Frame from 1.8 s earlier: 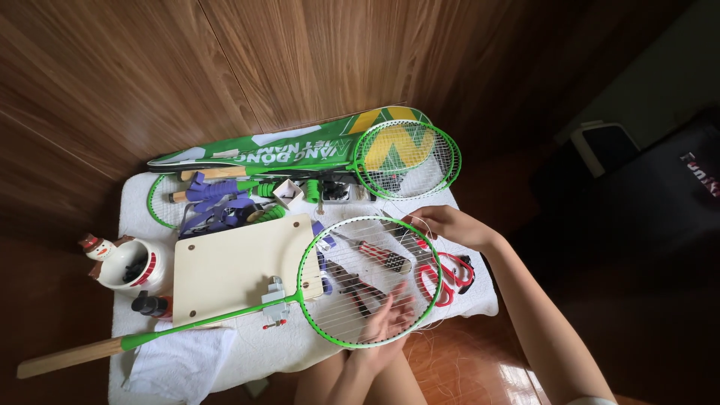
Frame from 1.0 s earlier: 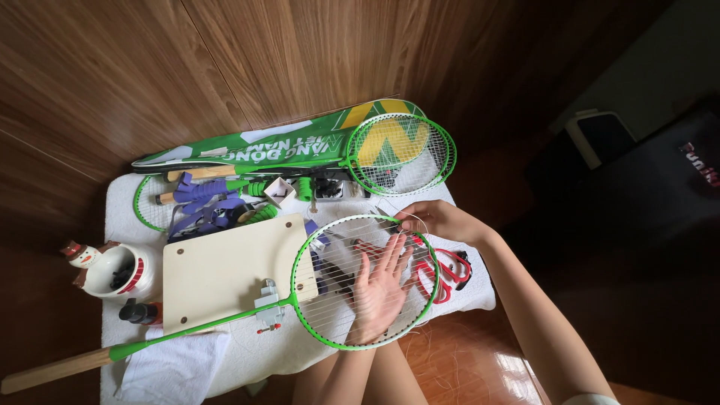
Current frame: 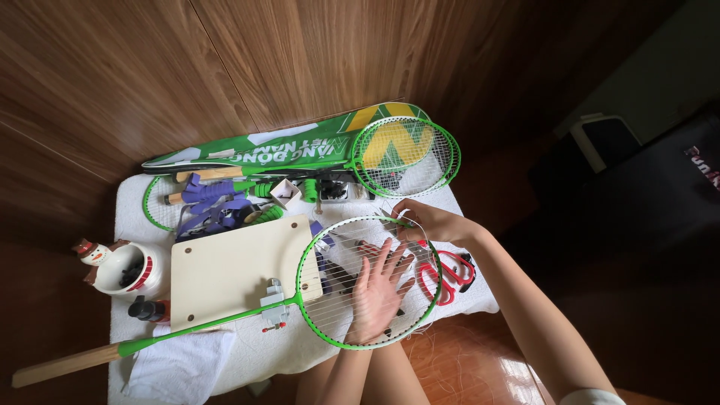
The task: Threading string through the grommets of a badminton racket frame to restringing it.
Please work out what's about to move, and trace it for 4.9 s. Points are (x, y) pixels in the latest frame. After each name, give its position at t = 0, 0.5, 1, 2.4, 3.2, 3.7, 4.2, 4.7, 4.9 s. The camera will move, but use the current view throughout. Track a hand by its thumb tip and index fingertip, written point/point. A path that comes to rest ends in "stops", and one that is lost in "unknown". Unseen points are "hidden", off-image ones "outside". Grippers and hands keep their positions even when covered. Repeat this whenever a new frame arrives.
thin white racket string: (412, 225) (406, 227) (405, 230) (400, 242) (402, 241) (397, 243) (398, 247) (396, 254) (400, 250)
right hand: (400, 240)/(393, 217) (398, 240)/(388, 217) (395, 238)/(387, 219) (406, 252)/(405, 242) (405, 245)/(394, 234) (396, 249)/(384, 230) (400, 252)/(387, 232) (405, 258)/(403, 258) (404, 256)/(395, 251)

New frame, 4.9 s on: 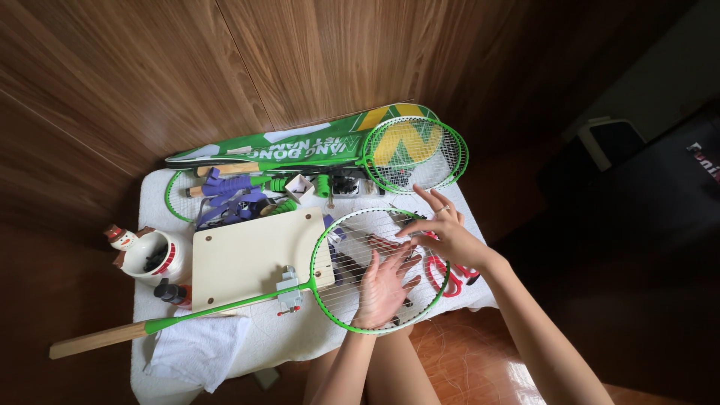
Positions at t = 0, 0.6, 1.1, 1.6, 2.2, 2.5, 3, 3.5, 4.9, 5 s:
thin white racket string: (409, 243) (403, 245) (408, 249) (403, 260) (405, 258) (403, 259) (404, 258) (403, 253) (397, 250) (397, 250)
left hand: (371, 252)/(407, 245) (367, 258)/(403, 246) (367, 261)/(405, 251) (369, 260)/(406, 253) (363, 267)/(403, 256) (361, 267)/(401, 257) (362, 271)/(402, 259) (370, 270)/(394, 254) (356, 259)/(391, 252) (357, 259)/(392, 254)
right hand: (413, 249)/(404, 244) (413, 254)/(393, 238) (411, 256)/(396, 237) (418, 265)/(410, 263) (405, 266)/(386, 236) (402, 268)/(385, 237) (402, 262)/(384, 235) (410, 249)/(394, 231) (404, 256)/(399, 250) (403, 256)/(399, 250)

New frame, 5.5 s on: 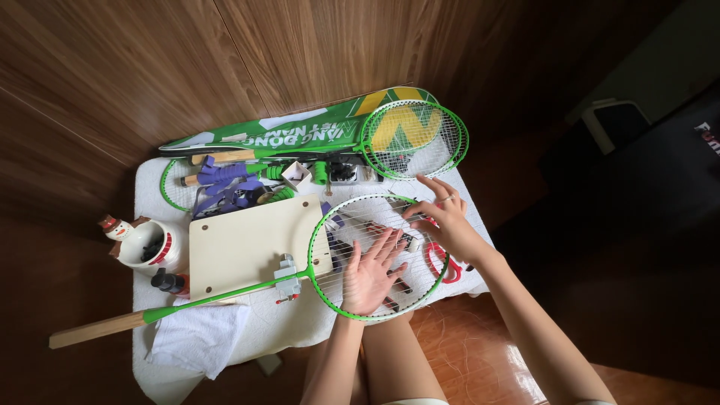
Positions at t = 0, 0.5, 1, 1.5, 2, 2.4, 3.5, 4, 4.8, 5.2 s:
left hand: (354, 242)/(390, 229) (354, 233)/(390, 220) (349, 234)/(384, 220) (345, 240)/(381, 226) (344, 245)/(380, 229) (347, 243)/(386, 229) (392, 246)/(399, 239) (380, 252)/(396, 242) (362, 242)/(393, 241) (361, 241)/(394, 239)
right hand: (412, 230)/(407, 220) (420, 214)/(409, 205) (419, 207)/(409, 200) (398, 228)/(391, 203) (396, 230)/(386, 200) (394, 241)/(386, 202) (399, 243)/(386, 203) (402, 242)/(389, 207) (401, 237)/(394, 222) (398, 246)/(391, 230)

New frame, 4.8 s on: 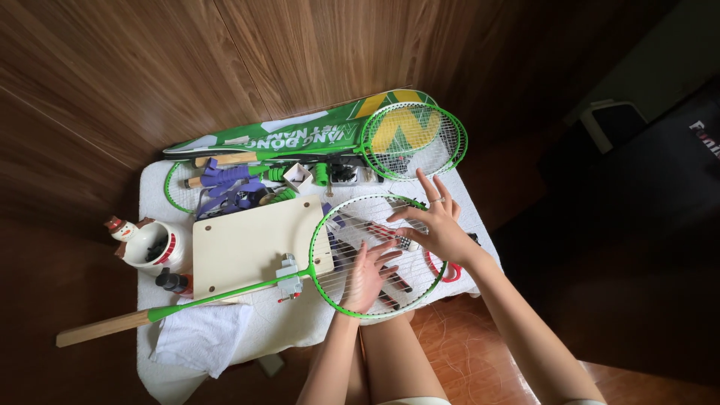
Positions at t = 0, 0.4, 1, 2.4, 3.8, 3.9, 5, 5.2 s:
thin white racket string: (396, 237) (395, 240) (394, 245) (401, 263) (400, 253) (400, 253) (410, 262) (409, 265)
left hand: (361, 244)/(392, 242) (360, 242)/(393, 240) (356, 257)/(391, 248) (358, 258)/(402, 254) (357, 266)/(393, 253) (357, 267)/(395, 256) (360, 268)/(402, 260) (361, 268)/(403, 260)
right hand: (399, 238)/(392, 223) (396, 246)/(389, 231) (398, 253)/(387, 230) (403, 268)/(413, 255) (403, 262)/(403, 249) (404, 262)/(403, 248) (421, 266)/(397, 254) (416, 271)/(393, 252)

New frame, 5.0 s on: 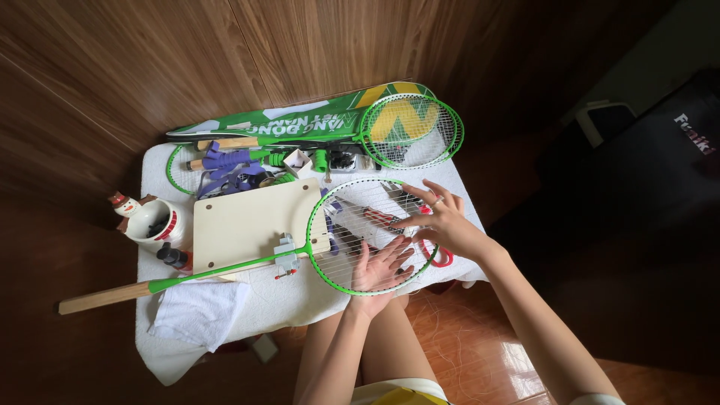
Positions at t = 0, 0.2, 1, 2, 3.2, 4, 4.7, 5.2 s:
thin white racket string: (409, 239) (409, 241) (409, 245) (432, 257) (422, 248) (426, 251) (429, 260) (442, 272)
left hand: (361, 242)/(402, 237) (362, 243)/(403, 237) (365, 250)/(404, 249) (395, 249)/(421, 245) (388, 247)/(420, 244) (383, 253)/(420, 254) (388, 249)/(420, 252) (409, 327)/(408, 331)
right hand: (420, 242)/(398, 229) (415, 247)/(394, 228) (411, 250)/(391, 227) (443, 260)/(439, 257) (420, 251)/(404, 231) (428, 253)/(416, 226) (429, 260)/(436, 256) (446, 270)/(449, 270)

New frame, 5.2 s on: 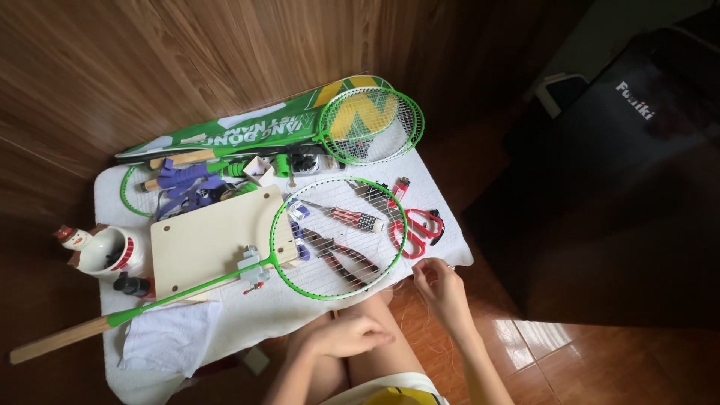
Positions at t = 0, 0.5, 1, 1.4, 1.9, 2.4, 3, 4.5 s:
thin white racket string: (412, 273) (409, 277) (410, 278) (404, 289) (409, 260) (417, 257) (415, 266) (409, 262)
left hand: (386, 334)/(386, 338) (383, 185)/(372, 187) (378, 170)/(372, 174) (376, 186)/(367, 178) (398, 265)/(397, 263) (391, 250)/(392, 249) (385, 254)/(387, 252) (383, 253)/(386, 253)
right hand: (415, 271)/(419, 271) (420, 274)/(419, 276) (422, 279)/(421, 281) (414, 286)/(412, 287) (414, 269)/(413, 269) (434, 268)/(432, 258) (432, 268)/(429, 259) (424, 265)/(419, 257)

